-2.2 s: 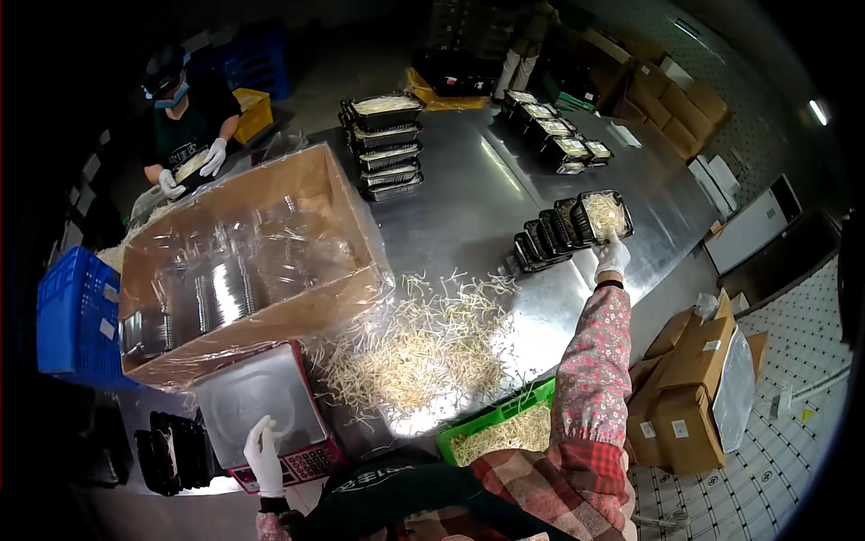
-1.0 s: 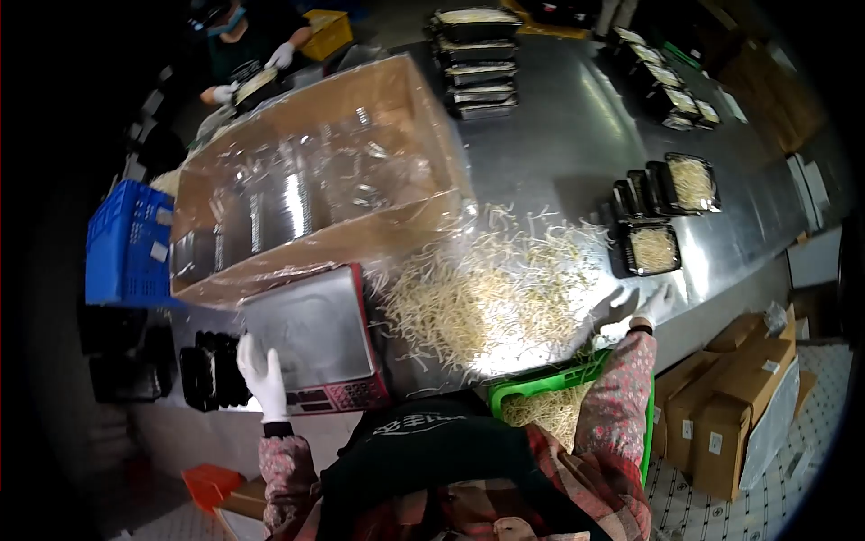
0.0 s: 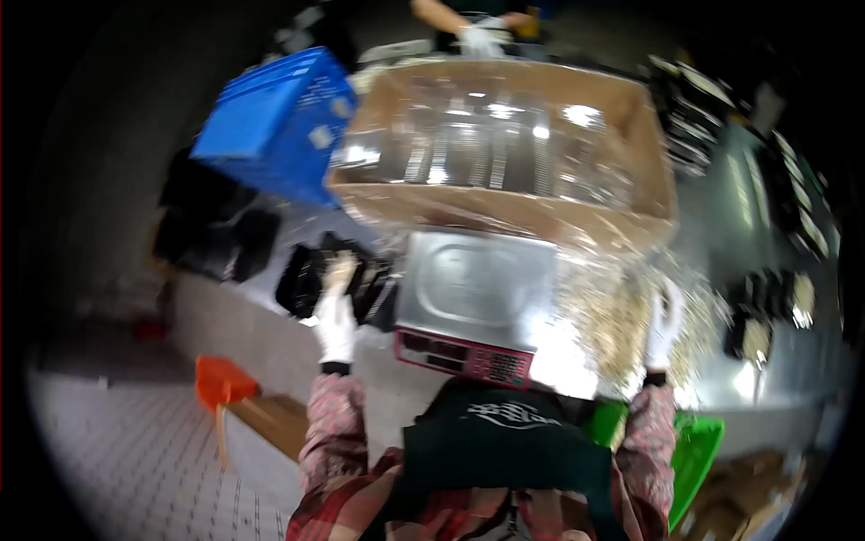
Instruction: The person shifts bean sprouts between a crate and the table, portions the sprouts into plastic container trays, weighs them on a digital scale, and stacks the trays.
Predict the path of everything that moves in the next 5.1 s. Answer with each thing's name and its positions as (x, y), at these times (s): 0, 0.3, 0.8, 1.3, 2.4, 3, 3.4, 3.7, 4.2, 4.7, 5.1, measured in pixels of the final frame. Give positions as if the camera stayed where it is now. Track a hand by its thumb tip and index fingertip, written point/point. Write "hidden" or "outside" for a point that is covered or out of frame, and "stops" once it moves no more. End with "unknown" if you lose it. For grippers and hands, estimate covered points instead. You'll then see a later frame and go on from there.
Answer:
black plastic tray of bean sprouts: (345, 276) (458, 261) (478, 270) stops
handful of bean sprouts: hidden hidden hidden hidden (607, 484) (607, 479) (697, 439) (698, 382) hidden hidden hidden
left hand: (348, 299)/(344, 285) (448, 302)/(456, 286) (564, 388)/(584, 367) (646, 364)/(662, 351) (590, 476)/(628, 473) (598, 472)/(622, 470) (683, 439)/(708, 424) (667, 345)/(703, 321) (661, 458)/(675, 450) (644, 464)/(660, 452) (652, 455)/(658, 439)
right hand: (657, 298)/(664, 283) (566, 321)/(574, 297) (693, 416)/(704, 403) outside (587, 493)/(624, 488) (594, 486)/(618, 479) (683, 455)/(710, 437) (679, 409)/(712, 392) (641, 466)/(650, 472) (634, 466)/(646, 469) (629, 470)/(636, 470)

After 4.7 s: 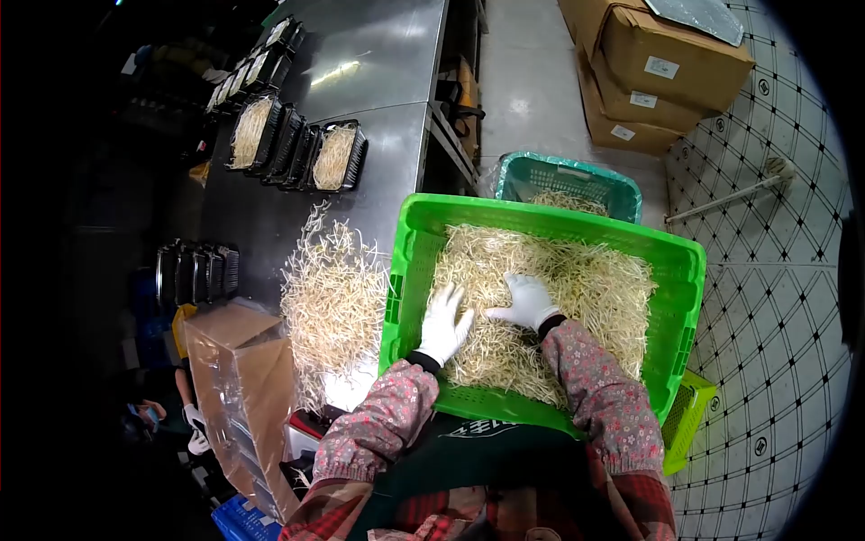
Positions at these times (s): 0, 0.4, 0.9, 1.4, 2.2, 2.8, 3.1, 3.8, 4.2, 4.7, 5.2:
handful of bean sprouts: hidden (484, 304) (475, 331) (459, 332) (440, 342) (303, 343) (307, 331) hidden hidden hidden hidden
left hand: (474, 313)/(463, 286) (483, 278)/(466, 268) (470, 341)/(456, 315) (432, 331)/(420, 328) (419, 363)/(420, 343) (301, 386)/(310, 377) (316, 380)/(314, 380) (442, 377)/(427, 328) (480, 368)/(459, 326) (475, 372)/(460, 320) (467, 337)/(447, 321)
right hand: (487, 315)/(511, 274) (485, 329)/(506, 295) (496, 348)/(482, 299) (489, 356)/(464, 299) (453, 381)/(414, 352) (331, 387)/(293, 369) (396, 338)/(380, 315) (551, 354)/(565, 290) (508, 359)/(510, 321) (498, 352)/(500, 299) (493, 345)/(494, 304)

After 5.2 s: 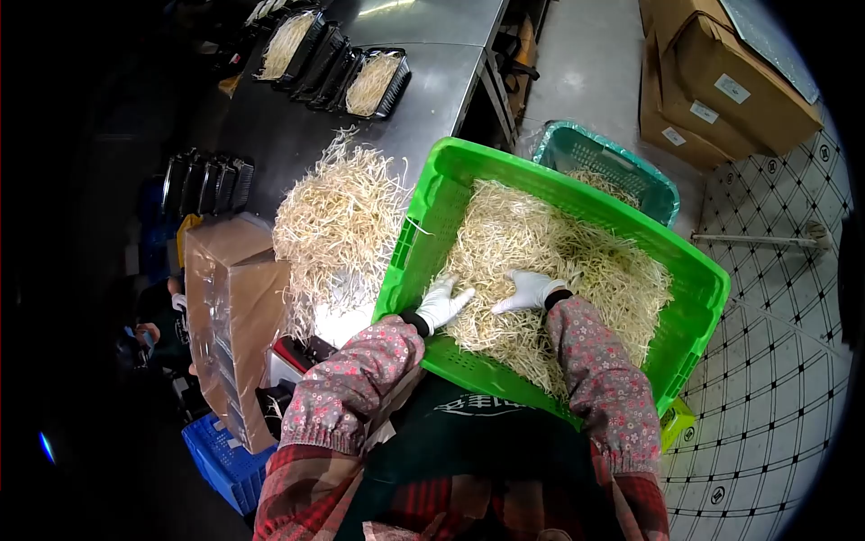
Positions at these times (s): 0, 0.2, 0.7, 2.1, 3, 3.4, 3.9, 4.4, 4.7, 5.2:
handful of bean sprouts: (484, 292) (477, 300) (479, 297) (491, 291) (334, 275) (344, 228) hidden hidden hidden hidden
left hand: (472, 297)/(455, 276) (451, 294)/(441, 286) (435, 282)/(427, 284) (442, 281)/(475, 272) (299, 316)/(316, 294) (300, 248)/(322, 226) (344, 309)/(347, 298) (380, 261)/(381, 244) (350, 300)/(354, 287) (430, 336)/(437, 315)
right hand: (496, 313)/(507, 270) (499, 320)/(503, 278) (503, 310)/(508, 274) (477, 330)/(492, 270) (344, 359)/(323, 332) (340, 347)/(333, 324) (460, 318)/(471, 323) (601, 339)/(601, 348) (656, 358)/(654, 368) (503, 341)/(529, 298)

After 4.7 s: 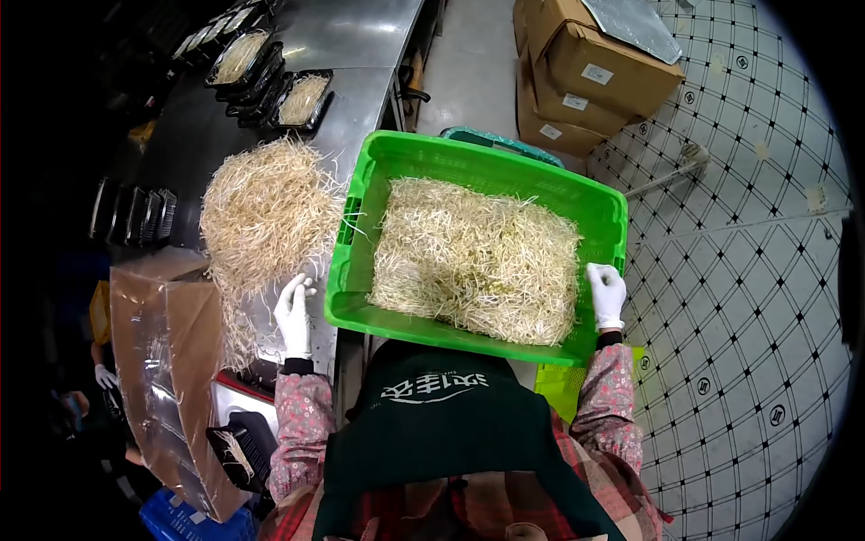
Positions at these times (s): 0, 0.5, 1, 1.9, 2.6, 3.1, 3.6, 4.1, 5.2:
handful of bean sprouts: hidden hidden (445, 294) (488, 287) (255, 292) (275, 309) hidden hidden hidden
loose pile of bean sprouts: (268, 216) (268, 216) (268, 216) (268, 216) (268, 216) (268, 216) (267, 235) (269, 247) (263, 249)
left hand: (301, 286)/(302, 275) (391, 291)/(391, 277) (440, 287)/(423, 299) (454, 260)/(461, 267) (221, 310)/(238, 285) (268, 342)/(274, 342) (253, 346)/(252, 341) (258, 367)/(259, 360) (226, 342)/(214, 338)
right hand: (589, 265)/(591, 276) (449, 306)/(461, 263) (452, 270)/(459, 249) (478, 252)/(480, 247) (258, 326)/(234, 302) (301, 335)/(294, 326) (270, 306)/(254, 258) (255, 299)/(248, 271) (257, 265)/(248, 237)

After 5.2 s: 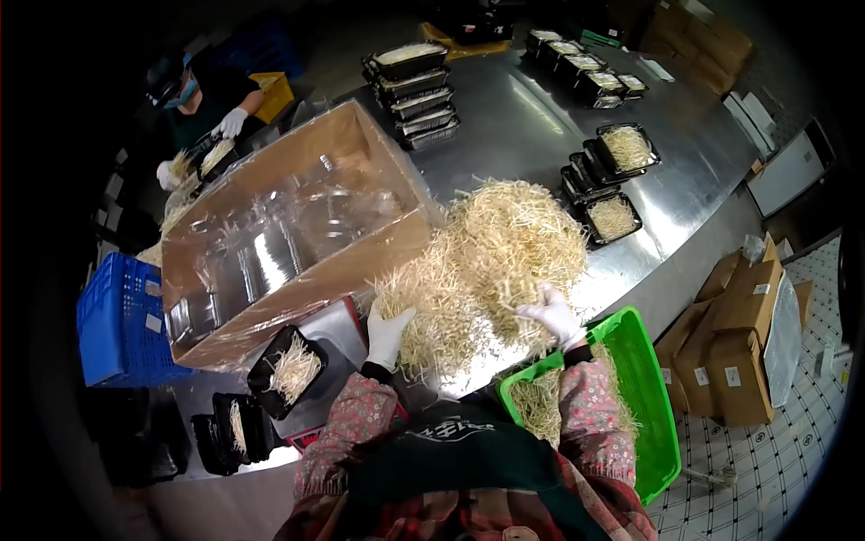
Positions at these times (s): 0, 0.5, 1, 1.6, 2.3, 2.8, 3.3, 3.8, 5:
left hand: (415, 309)/(401, 288) (429, 327)/(409, 305) (412, 338)/(388, 320) (414, 335)/(377, 324) (394, 340)/(378, 329) (422, 317)/(414, 308) (407, 324)/(415, 320) (445, 365)/(427, 309) (425, 337)/(436, 303)
right hand: (517, 307)/(524, 275) (487, 313)/(495, 286) (513, 317)/(511, 293) (527, 309)/(528, 288) (510, 310)/(520, 292) (435, 321)/(440, 299) (418, 310)/(421, 292) (460, 347)/(436, 289) (450, 296)/(448, 267)

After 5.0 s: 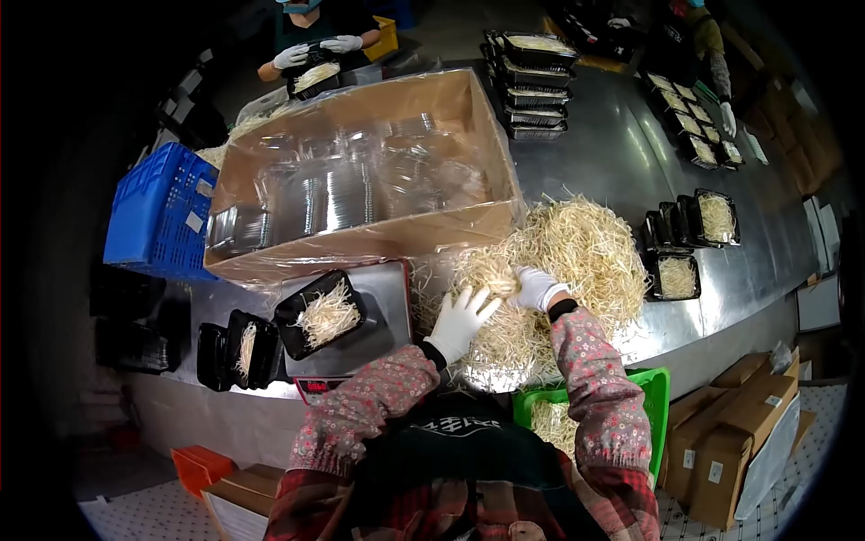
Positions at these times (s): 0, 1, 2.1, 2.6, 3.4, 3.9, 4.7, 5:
black plastic tray of bean sprouts: (322, 315) (322, 315) (335, 314) (338, 316) stops
handful of bean sprouts: (497, 280) (478, 294) (328, 312) (332, 316) (354, 309) (343, 312) stops
left hand: (470, 327)/(495, 300) (443, 370)/(453, 357) (280, 316)/(284, 292) (305, 317)/(296, 293) (353, 329)/(339, 293) (444, 384)/(461, 336) (452, 310)/(454, 300) (453, 318)/(427, 299)
right hand: (508, 296)/(515, 266) (492, 319)/(496, 268) (347, 318)/(322, 282) (340, 336)/(315, 288) (390, 308)/(379, 270) (496, 375)/(521, 324) (522, 308)/(520, 289) (494, 281)/(502, 257)

